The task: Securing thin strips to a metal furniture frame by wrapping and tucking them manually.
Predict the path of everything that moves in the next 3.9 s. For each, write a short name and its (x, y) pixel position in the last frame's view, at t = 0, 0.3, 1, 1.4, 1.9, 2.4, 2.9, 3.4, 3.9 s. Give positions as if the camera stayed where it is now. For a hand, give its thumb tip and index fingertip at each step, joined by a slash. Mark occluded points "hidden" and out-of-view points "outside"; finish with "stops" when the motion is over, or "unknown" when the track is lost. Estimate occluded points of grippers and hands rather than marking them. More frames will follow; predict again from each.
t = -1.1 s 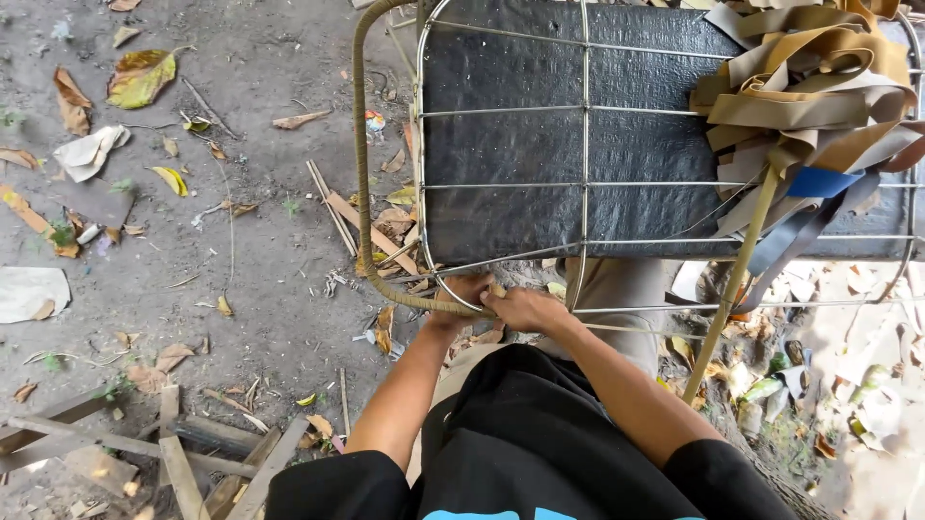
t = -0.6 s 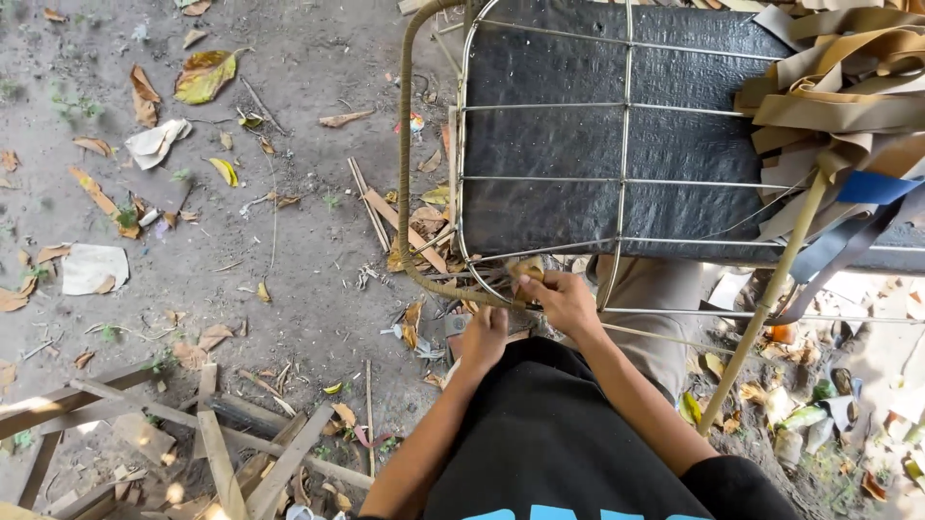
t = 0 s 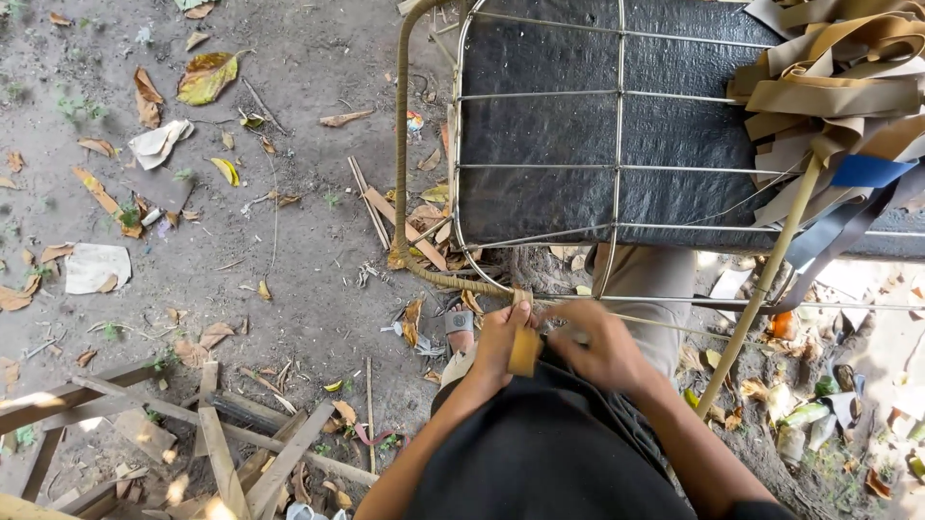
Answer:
rolled tan strip: (525, 348) (529, 364) (517, 353) (532, 271) (556, 272) (543, 335) (529, 321) (531, 280) (543, 278)
left hand: (528, 307)/(534, 329) (527, 323)/(530, 359) (533, 295)/(527, 320) (527, 272)/(524, 269) (511, 298)/(528, 316) (535, 311)/(545, 331) (527, 338)/(543, 368) (532, 281)/(523, 296) (510, 309)/(507, 308)
right hand: (551, 337)/(538, 319) (534, 286)/(539, 302) (530, 289)/(534, 307) (530, 314)/(522, 287) (534, 286)/(540, 291) (562, 330)/(557, 314) (544, 285)/(542, 286) (539, 289)/(544, 293) (536, 284)/(557, 304)

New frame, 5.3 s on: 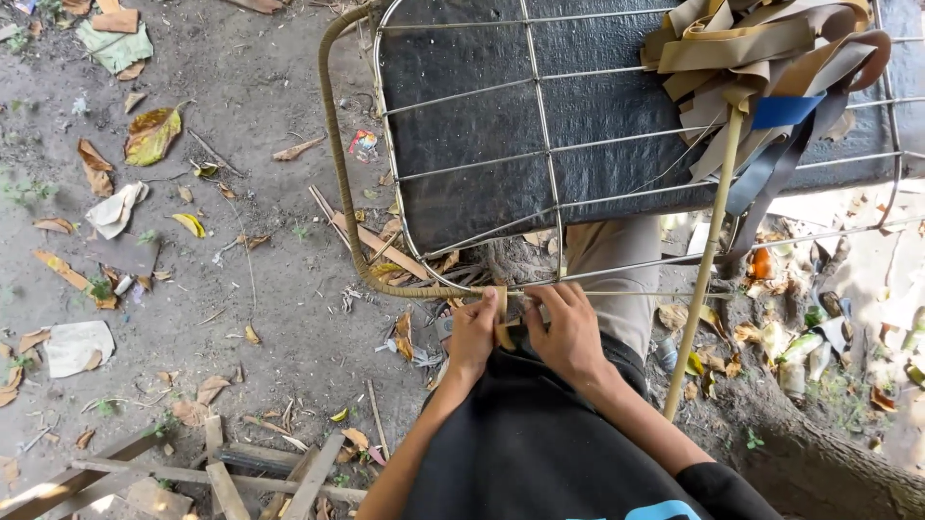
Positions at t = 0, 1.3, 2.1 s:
rolled tan strip: (503, 329) (495, 293) (511, 300)
left hand: (494, 290)/(498, 324) (500, 294)/(502, 298) (498, 293)/(516, 303)
right hand: (526, 306)/(521, 292) (502, 280)/(520, 298) (523, 314)/(510, 309)

